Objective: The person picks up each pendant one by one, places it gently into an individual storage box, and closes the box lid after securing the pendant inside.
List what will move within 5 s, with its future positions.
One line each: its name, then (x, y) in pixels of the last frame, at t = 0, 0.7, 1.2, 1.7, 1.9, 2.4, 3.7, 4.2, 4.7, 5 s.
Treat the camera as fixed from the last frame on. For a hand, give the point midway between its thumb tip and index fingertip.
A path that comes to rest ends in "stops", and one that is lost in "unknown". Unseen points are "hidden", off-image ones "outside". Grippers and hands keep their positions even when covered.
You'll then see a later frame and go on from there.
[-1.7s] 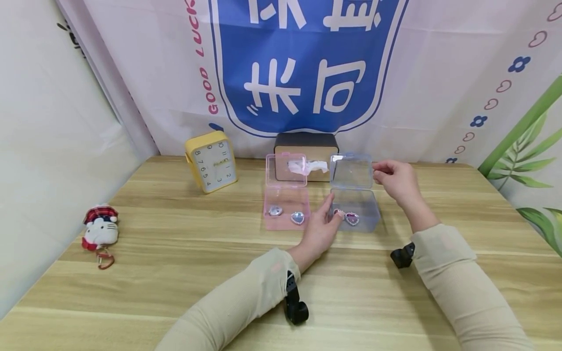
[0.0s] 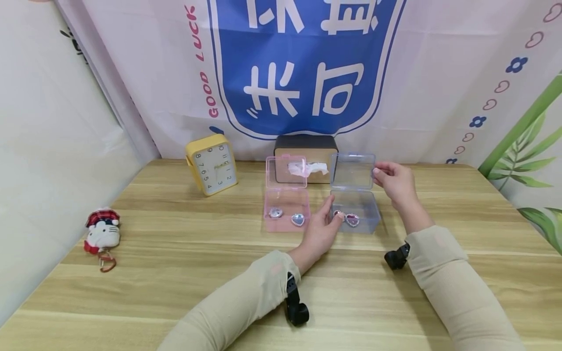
clear blue plastic box with hinged lid: (354, 195) (355, 199) (355, 209) stops
left hand: (329, 203) (329, 203) (330, 203) (326, 201) (325, 194) (332, 198) (331, 207) (332, 206) (332, 198) (312, 195)
right hand: (367, 167) (369, 178) (367, 193) (368, 192) (368, 193) (367, 198) (366, 209) (367, 208) (379, 189) (367, 179)

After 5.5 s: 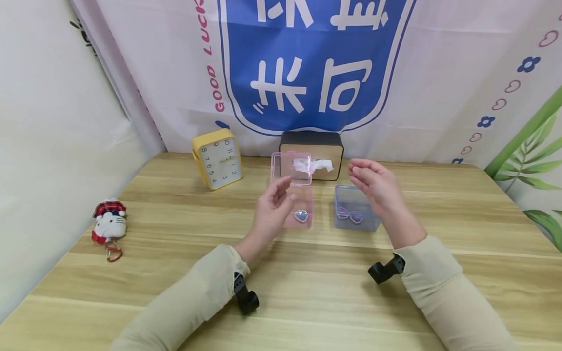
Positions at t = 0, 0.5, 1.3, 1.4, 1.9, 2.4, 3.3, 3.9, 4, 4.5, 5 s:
left hand: (286, 187) (266, 188) (267, 198) stops
right hand: (344, 166) (320, 163) (305, 166) (303, 167) (301, 168) (301, 166) (302, 167) (301, 171) (301, 173) (301, 180) (301, 182)

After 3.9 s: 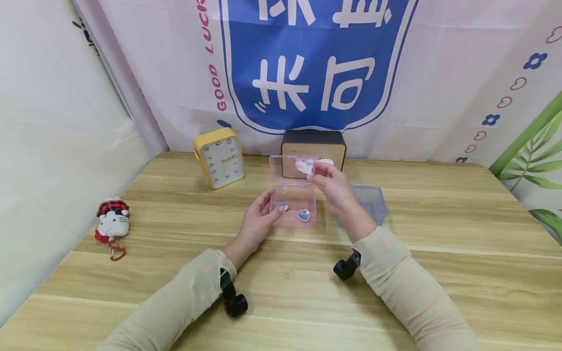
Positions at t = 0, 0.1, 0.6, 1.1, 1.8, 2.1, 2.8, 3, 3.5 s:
left hand: (270, 199) (270, 199) (272, 198) (271, 198) (256, 185) (262, 182) (266, 192) (267, 195) (267, 199)
right hand: (303, 170) (303, 172) (303, 179) (303, 181) (303, 184) (303, 187) (302, 197) (302, 200) (302, 203)

